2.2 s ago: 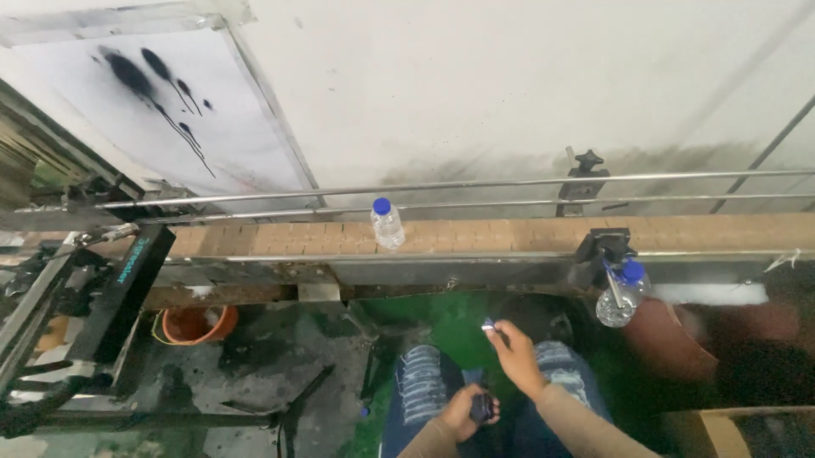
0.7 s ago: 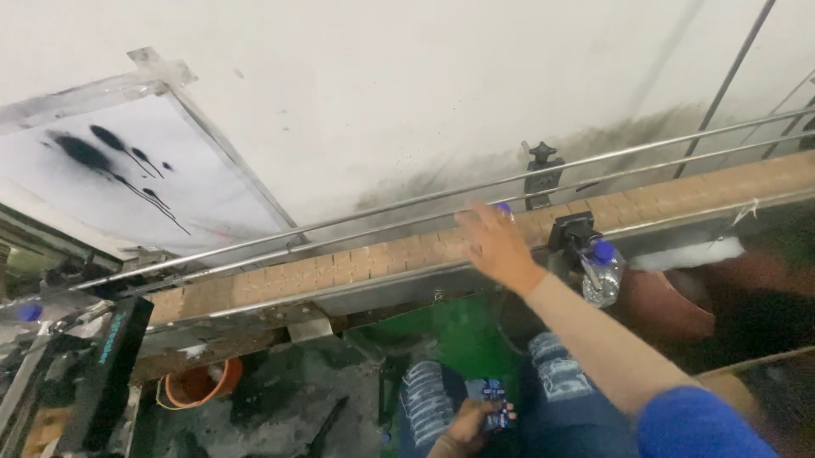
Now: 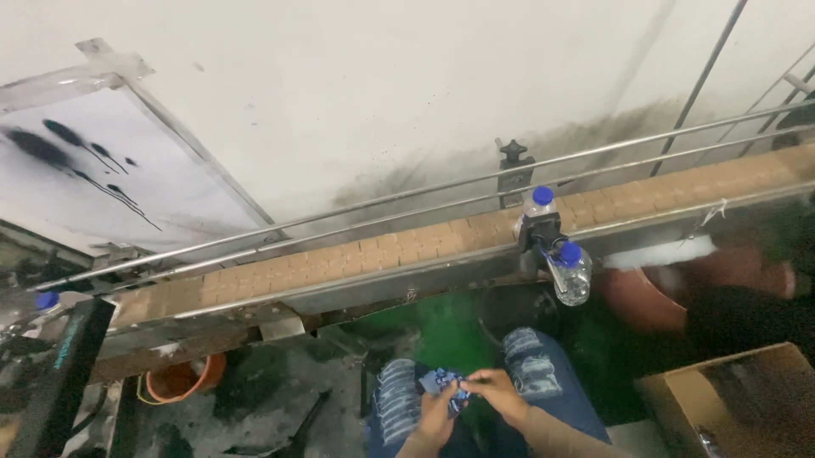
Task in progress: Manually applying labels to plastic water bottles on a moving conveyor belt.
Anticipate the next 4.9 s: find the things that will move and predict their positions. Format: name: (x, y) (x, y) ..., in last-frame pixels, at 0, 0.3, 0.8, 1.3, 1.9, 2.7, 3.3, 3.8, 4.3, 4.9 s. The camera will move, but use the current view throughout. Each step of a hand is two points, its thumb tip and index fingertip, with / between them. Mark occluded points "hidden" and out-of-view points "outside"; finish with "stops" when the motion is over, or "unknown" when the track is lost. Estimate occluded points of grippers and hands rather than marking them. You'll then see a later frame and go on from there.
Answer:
stack of blue labels: (443, 385) (447, 384) (449, 389) (451, 392) (455, 399) (456, 399) (455, 398) (448, 392) (457, 396) (458, 391)
blue sleeve label: (460, 388) (472, 376) (481, 359) (478, 364) (447, 369) (443, 374) (443, 371) (456, 355) (402, 283) (392, 229)
left hand: (456, 380)/(456, 376) (462, 376)/(463, 381) (464, 378)/(461, 384) (454, 382)/(461, 379) (462, 393)/(465, 388) (467, 398)/(471, 388) (466, 397)/(473, 392) (464, 392)/(468, 387) (462, 388)/(467, 388) (469, 388)/(469, 385)
right hand: (459, 379)/(463, 381) (482, 356)/(482, 358) (489, 352)/(483, 352) (485, 351)/(480, 358) (458, 442)/(450, 366) (454, 432)/(445, 379) (453, 431)/(446, 375) (455, 402)/(463, 358) (423, 284)/(423, 286) (415, 229)/(391, 207)

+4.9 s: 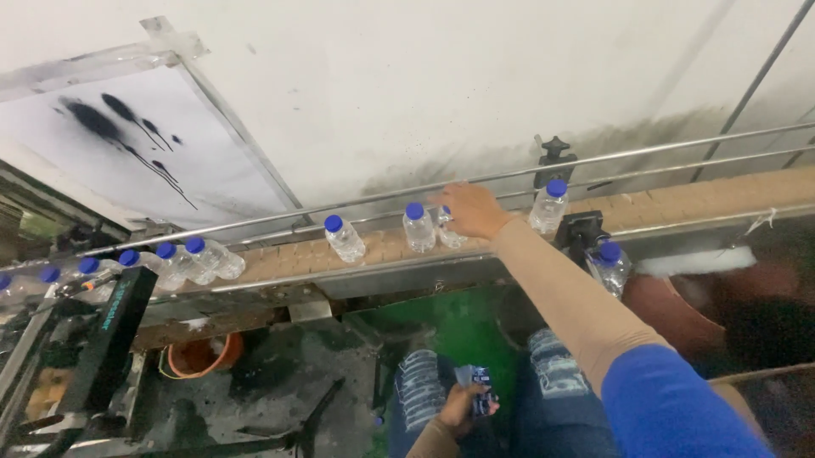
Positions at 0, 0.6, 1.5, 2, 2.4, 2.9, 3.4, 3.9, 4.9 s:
stack of blue labels: (476, 388) (472, 385) (464, 385) (471, 383) (464, 380) (451, 378) (458, 379) (458, 384) (450, 381)
blue sleeve label: (446, 212) (634, 189) (634, 189) (634, 189) (634, 189) (634, 189) (634, 189) hidden hidden
blue sleeve label: hidden hidden (506, 202) (523, 211) (643, 194) (643, 194) (643, 194) (643, 194) hidden
blue sleeve label: hidden hidden hidden hidden hidden (454, 359) (436, 204) (484, 223) (611, 203)
left hand: (488, 386)/(487, 384) (484, 379)/(480, 377) (468, 377)/(475, 374) (482, 383)/(483, 378) (480, 378)/(473, 367) (457, 366)/(457, 359) (468, 366)/(474, 376) (461, 373)/(473, 371) (456, 365)/(463, 375)
right hand: (446, 223)/(424, 200) (474, 275)/(474, 258) (483, 217)/(484, 212) (526, 217)/(515, 201) (477, 294)/(475, 266) (454, 359)/(454, 367) (433, 210)/(433, 202) (484, 236)/(464, 207) (440, 250)/(440, 242)

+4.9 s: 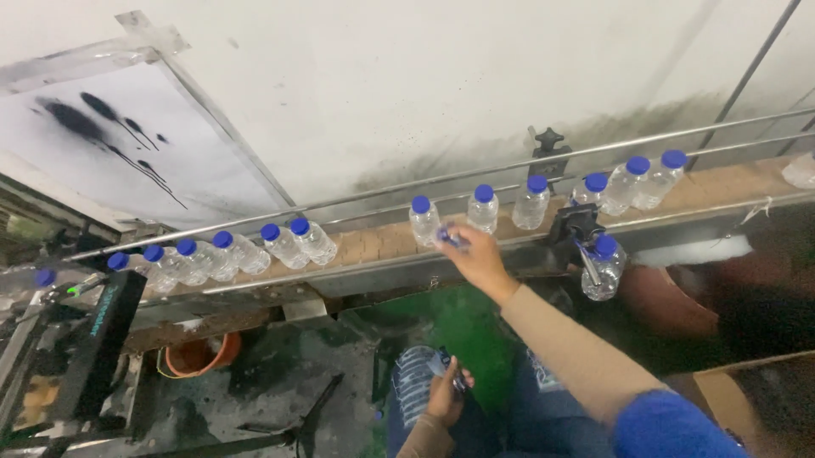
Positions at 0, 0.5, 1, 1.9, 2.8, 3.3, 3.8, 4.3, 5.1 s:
blue sleeve label: (448, 237) (468, 211) (747, 168) (747, 168) (747, 168) (747, 168) (747, 168) hidden hidden
blue sleeve label: hidden hidden hidden (414, 212) (654, 198) stops
blue sleeve label: hidden hidden hidden hidden hidden (457, 313) (476, 206) (525, 204) (645, 197)
left hand: (455, 357)/(462, 368) (458, 364)/(465, 359) (474, 369)/(464, 358) (459, 357)/(462, 367) (468, 365)/(460, 355) (452, 360)/(452, 367) (452, 365)/(461, 357) (469, 370)/(463, 360) (451, 359)/(449, 364)
right hand: (436, 244)/(436, 235) (470, 212)/(462, 205) (455, 301)/(453, 277) (405, 221)/(404, 218) (452, 344)/(453, 309) (453, 308)/(444, 310) (477, 207)/(457, 196) (486, 214)/(485, 181) (442, 322)/(437, 329)

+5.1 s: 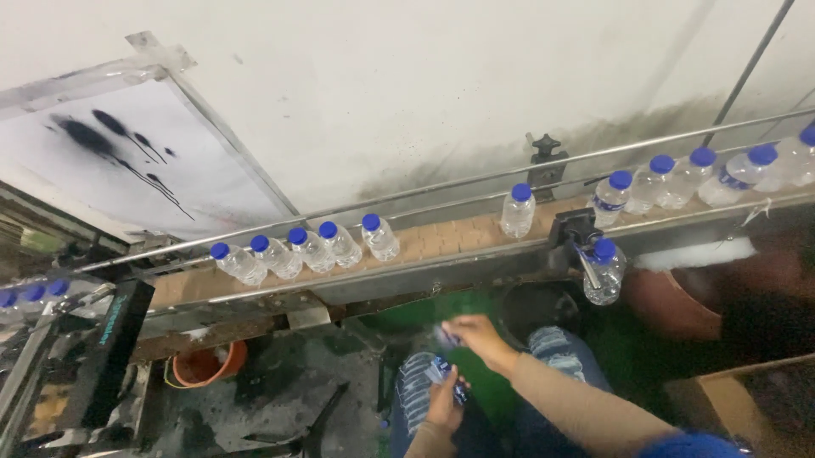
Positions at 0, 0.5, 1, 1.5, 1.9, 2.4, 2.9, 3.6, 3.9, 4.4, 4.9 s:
stack of blue labels: (447, 379) (459, 380) (464, 381) (451, 379) (444, 381) (448, 382) stops
blue sleeve label: (447, 336) (410, 215) (466, 223) (545, 220) (545, 220) (545, 220) (545, 220) (545, 220) (545, 220) hidden hidden
blue sleeve label: hidden hidden hidden hidden (451, 366) (484, 201) (531, 213) (617, 198) stops
blue sleeve label: hidden hidden hidden hidden hidden hidden hidden (447, 362) (422, 245) (434, 224) (652, 203)
left hand: (455, 365)/(454, 370) (461, 373)/(470, 366) (469, 378)/(473, 375) (467, 372)/(459, 363) (455, 367)/(455, 366) (462, 369)/(455, 372) (465, 377)/(466, 365) (453, 367)/(454, 363) (458, 365)/(457, 371) (456, 373)/(464, 363) (469, 375)/(459, 365)
right hand: (445, 326)/(440, 334) (420, 218)/(407, 208) (472, 224)/(469, 226) (450, 342)/(449, 302) (451, 357)/(451, 364) (483, 203)/(482, 189) (529, 223)/(511, 184) (452, 365)/(450, 366) (422, 251)/(427, 256) (455, 221)/(445, 218) (454, 271)/(442, 253)

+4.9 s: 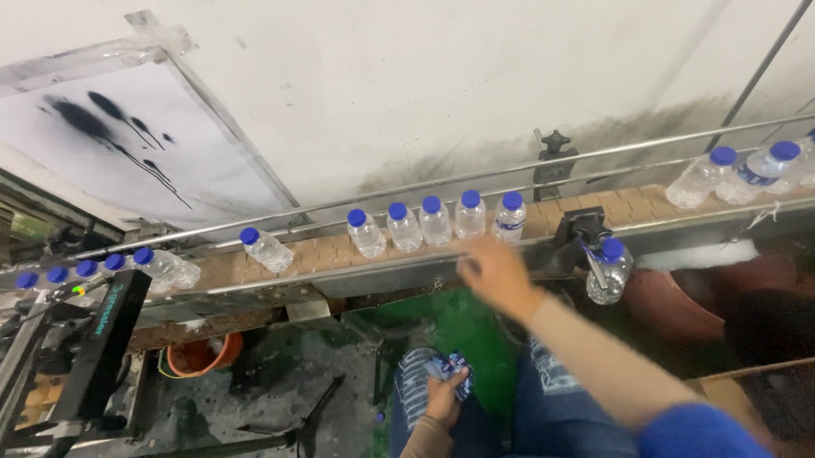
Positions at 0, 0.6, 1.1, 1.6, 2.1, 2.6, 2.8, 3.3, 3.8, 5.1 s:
blue sleeve label: hidden (490, 276) (515, 201) (570, 198) (664, 194) (664, 194) (664, 194) (664, 194) (664, 194) hidden
blue sleeve label: hidden hidden hidden hidden (457, 362) (401, 225) (393, 216) (686, 200) stops
blue sleeve label: hidden hidden hidden hidden hidden hidden hidden hidden (465, 368) (715, 180)
left hand: (468, 369)/(458, 358) (450, 361)/(445, 364) (451, 366)/(456, 355) (470, 371)/(462, 361) (450, 364)/(444, 356) (452, 360)/(458, 378) (453, 370)/(459, 360) (470, 372)/(465, 366) (451, 365)/(449, 358) (470, 372)/(462, 368)
right hand: (459, 264)/(446, 246) (464, 272)/(470, 284) (517, 204)/(500, 199) (530, 204)/(524, 169) (456, 367)/(457, 365) (391, 230)/(388, 227) (400, 220)/(385, 197) (448, 247)/(439, 191) (458, 377)/(459, 373) (525, 241)/(503, 169)

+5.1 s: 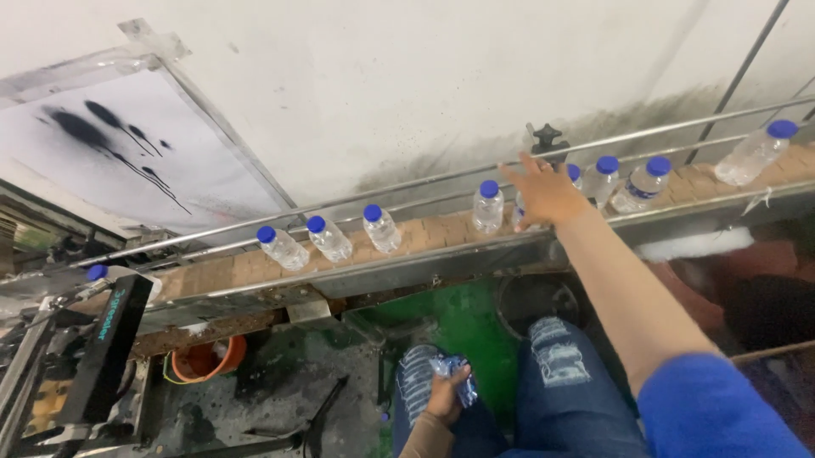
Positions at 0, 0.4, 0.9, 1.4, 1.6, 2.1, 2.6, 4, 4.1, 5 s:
stack of blue labels: (456, 378) (447, 375) (453, 378) (457, 375) (460, 377) (462, 374) (463, 374) (490, 396) (491, 394) (463, 372)
blue sleeve label: hidden (459, 366) (438, 262) (453, 209) (479, 203) (529, 201) (529, 201) (529, 201) (529, 201) hidden
blue sleeve label: hidden hidden hidden hidden hidden hidden (477, 362) (423, 240) (433, 238) (522, 241)
left hand: (470, 367)/(462, 363) (459, 361)/(457, 353) (456, 359)/(459, 355) (469, 361)/(466, 366) (463, 366)/(466, 358) (478, 369)/(468, 354) (481, 361)/(482, 360) (498, 396)/(508, 392) (500, 393)/(510, 394) (478, 372)/(471, 361)
right hand: (519, 234)/(496, 163) (458, 378)/(459, 351) (434, 264)/(435, 272) (458, 225)/(436, 208) (481, 223)/(478, 215) (475, 341)/(474, 309) (492, 356)/(489, 355) (472, 222)/(454, 197) (485, 221)/(467, 202) (479, 379)/(481, 373)

